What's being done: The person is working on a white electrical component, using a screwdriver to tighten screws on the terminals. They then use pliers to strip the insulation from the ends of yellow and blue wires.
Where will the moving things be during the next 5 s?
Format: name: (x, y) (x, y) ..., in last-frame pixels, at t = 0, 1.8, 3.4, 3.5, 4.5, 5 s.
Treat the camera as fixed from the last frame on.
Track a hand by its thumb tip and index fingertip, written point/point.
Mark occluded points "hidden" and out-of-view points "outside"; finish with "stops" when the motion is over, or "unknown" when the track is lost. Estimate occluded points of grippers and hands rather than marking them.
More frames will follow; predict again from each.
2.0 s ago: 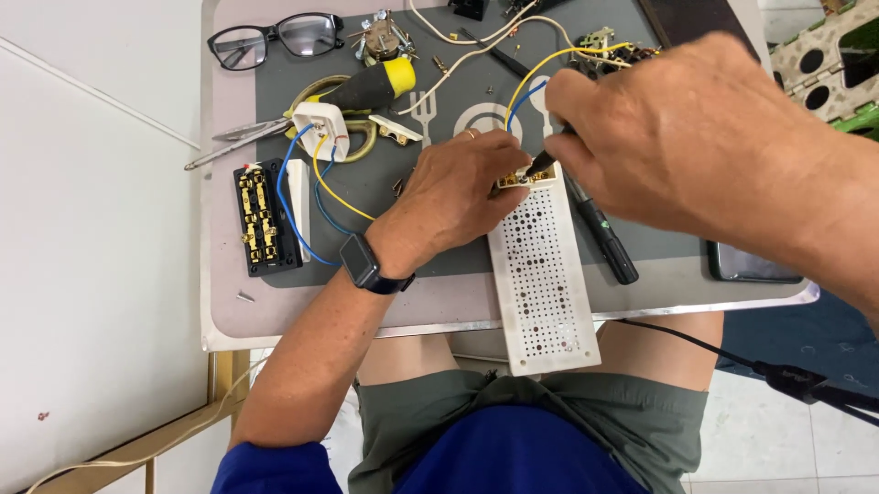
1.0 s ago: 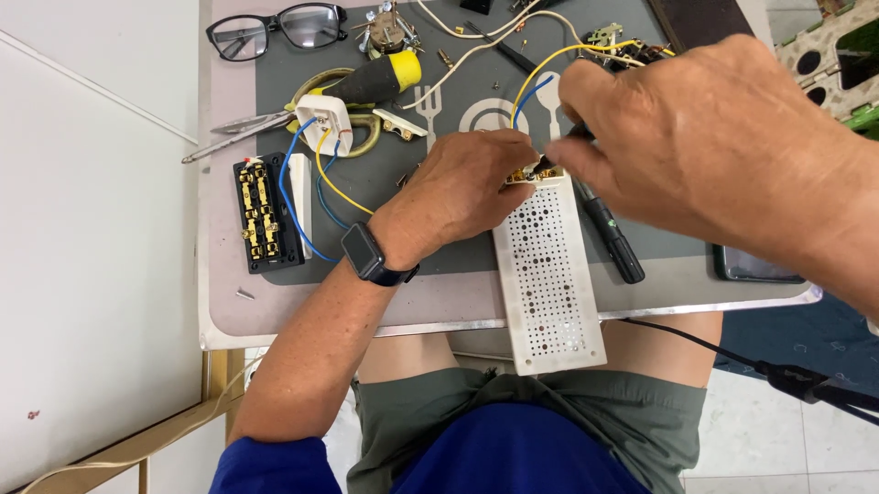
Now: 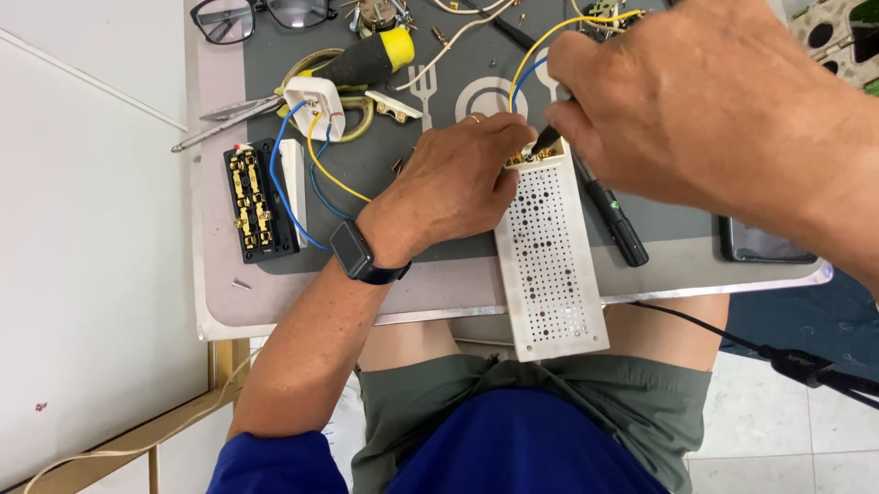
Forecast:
left hand: (502, 169)/(528, 143) (522, 167)/(527, 160) stops
right hand: (557, 104)/(606, 69) (654, 131)/(604, 89) (590, 83)/(627, 96) (545, 89)/(618, 94) (563, 101)/(579, 67) (542, 114)/(589, 77)

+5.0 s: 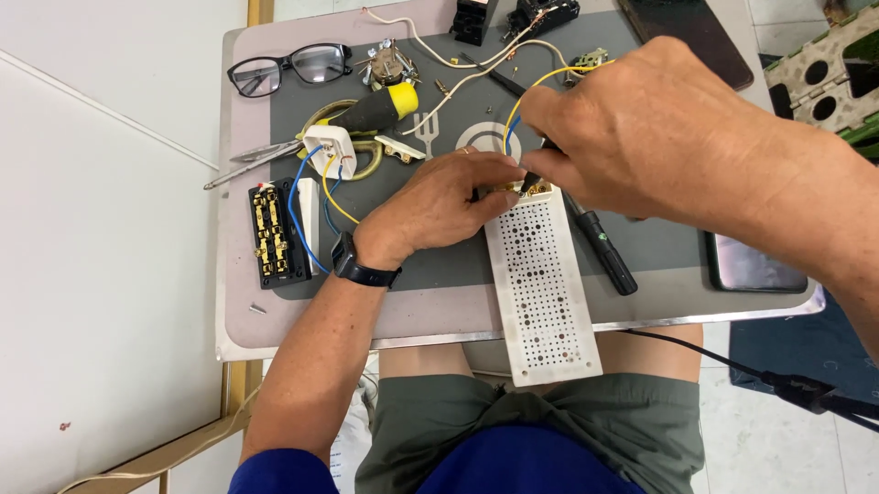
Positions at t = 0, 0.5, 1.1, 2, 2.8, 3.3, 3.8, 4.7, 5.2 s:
left hand: (512, 194)/(524, 179) (513, 194)/(526, 181) (514, 195)/(525, 184) (511, 195)/(526, 176) (515, 195)/(525, 184) (514, 195)/(527, 179) (516, 195)/(525, 183) (517, 192)/(498, 198) (520, 199)/(522, 182)
right hand: (531, 151)/(571, 120) (528, 148)/(574, 109) (533, 147)/(578, 116) (573, 149)/(547, 150) (540, 134)/(594, 114) (553, 152)/(579, 123) (546, 153)/(579, 126) (525, 139)/(589, 123) (543, 149)/(576, 136)

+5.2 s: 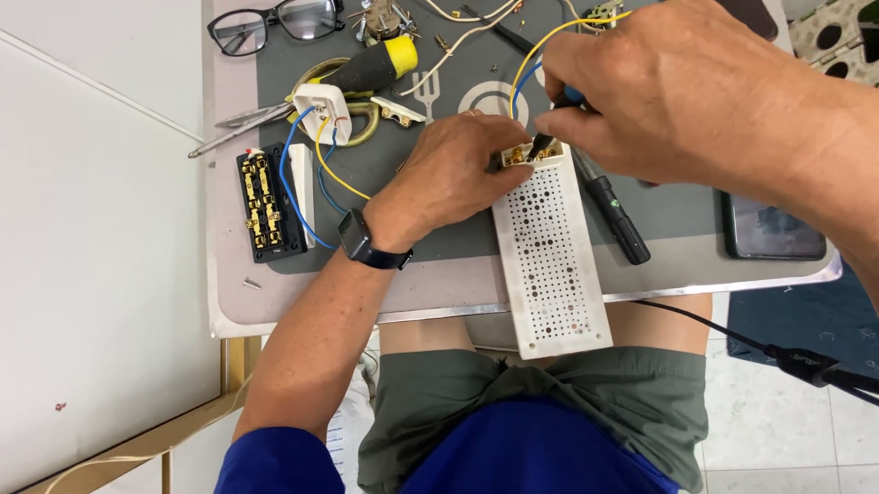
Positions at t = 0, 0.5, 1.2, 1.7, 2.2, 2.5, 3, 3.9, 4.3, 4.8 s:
left hand: (527, 163)/(529, 145) (529, 164)/(519, 154) (527, 163)/(506, 165) (521, 165)/(508, 162) (528, 166)/(530, 141) (523, 166)/(534, 142) (549, 159)/(510, 166) (549, 163)/(516, 165) (546, 162)/(512, 163) (549, 163)/(520, 161)
right hand: (554, 106)/(590, 91) (544, 101)/(578, 92) (547, 101)/(580, 89) (531, 131)/(561, 90) (566, 82)/(576, 91) (530, 95)/(589, 78) (534, 119)/(616, 86) (572, 97)/(612, 81) (547, 109)/(612, 81) (577, 96)/(599, 82)

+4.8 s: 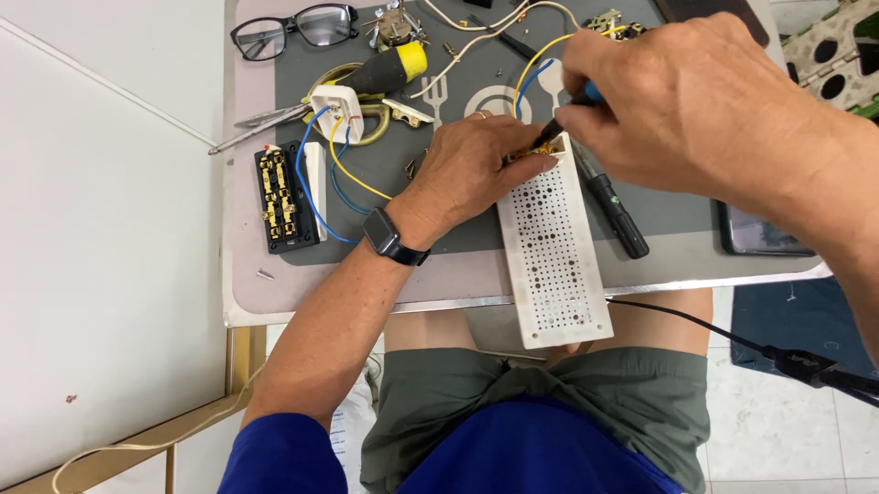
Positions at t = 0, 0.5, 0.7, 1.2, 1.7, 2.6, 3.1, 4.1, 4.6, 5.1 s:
black screwdriver with blue cap: (567, 117) (558, 116) (556, 116) (550, 118) (543, 125) (725, 103) (721, 223) (668, 224) stops
left hand: (550, 160)/(523, 159) (548, 159)/(516, 160) (550, 161)/(520, 161) (548, 160)/(517, 160) (549, 159)/(524, 159) (533, 178)/(542, 118) (519, 177)/(533, 133) (514, 177)/(537, 130) (500, 278)/(504, 260) (487, 283)/(490, 276)
right hand: (576, 95)/(596, 82) (545, 108)/(588, 72) (560, 94)/(589, 76) (552, 93)/(583, 84) (556, 115)/(544, 81) (700, 78)/(717, 75) (708, 225)/(702, 220) unknown

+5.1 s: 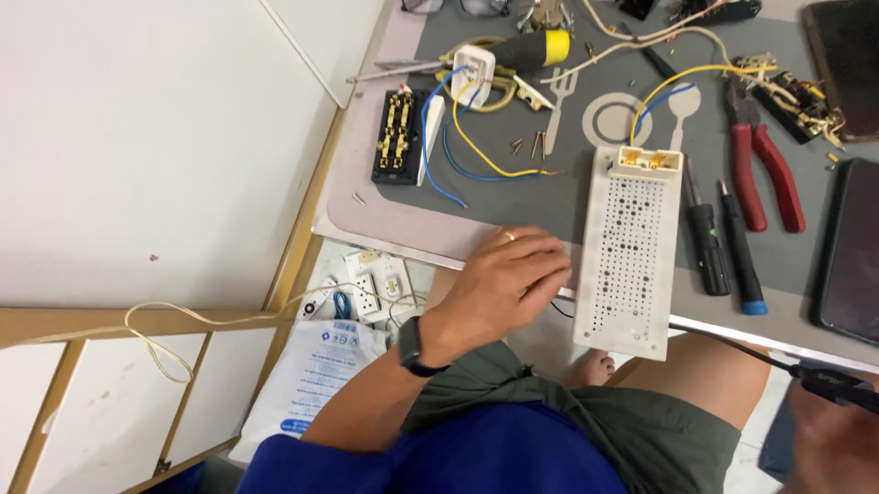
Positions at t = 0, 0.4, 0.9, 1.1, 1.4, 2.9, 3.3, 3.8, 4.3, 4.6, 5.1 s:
small white rocker switch: (472, 75) (477, 59) outside outside (690, 79) (668, 56) (595, 125) (567, 154) (545, 176) stops
yellow switch wire: (483, 156) (483, 156) outside (642, 118) hidden (714, 188) (688, 208) (647, 231) (701, 223) (705, 235) (698, 229)
bright blue switch wire: (424, 151) (424, 151) (518, 65) (639, 138) (727, 240) (675, 229) (587, 242) (561, 290) stops
left hand: (561, 263)/(566, 258) (507, 65)/(479, 28) outside (626, 22)/outside (685, 135)/outside (657, 111)/(664, 11) (587, 137)/(591, 92) (640, 241)/(650, 190) (679, 227)/(694, 222) (677, 235)/(703, 228) (672, 228)/(676, 228)

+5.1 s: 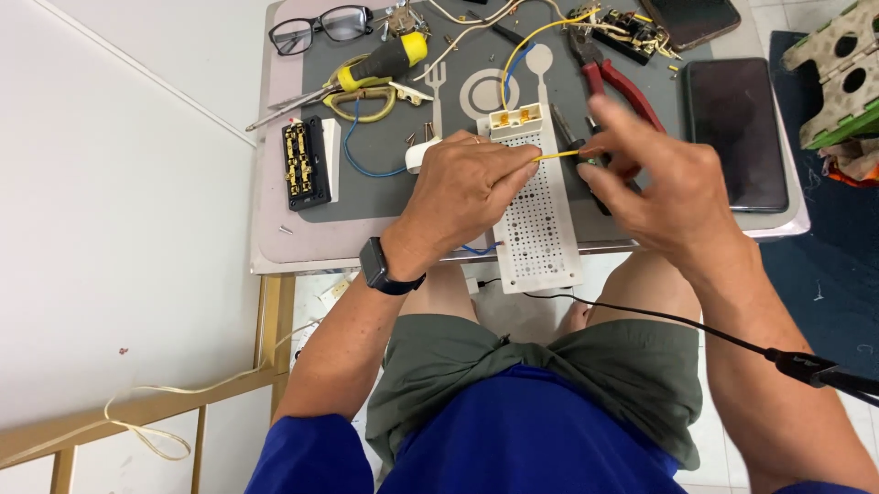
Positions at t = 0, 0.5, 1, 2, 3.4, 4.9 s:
yellow switch wire: (551, 156) (566, 160) (578, 168) (575, 165) (436, 173) (436, 173)
bright blue switch wire: (471, 250) (471, 250) (471, 250) (471, 250) (425, 196) (417, 195)
left hand: (531, 162)/(536, 162) (537, 166)/(542, 163) (542, 170)/(547, 160) (543, 170)/(547, 169) (499, 240)/(493, 239) (489, 201)/(492, 186)
right hand: (591, 161)/(600, 104) (636, 124)/(620, 167) (609, 161)/(606, 199) (592, 168)/(595, 167) (516, 231)/(534, 231) (625, 101)/(627, 79)

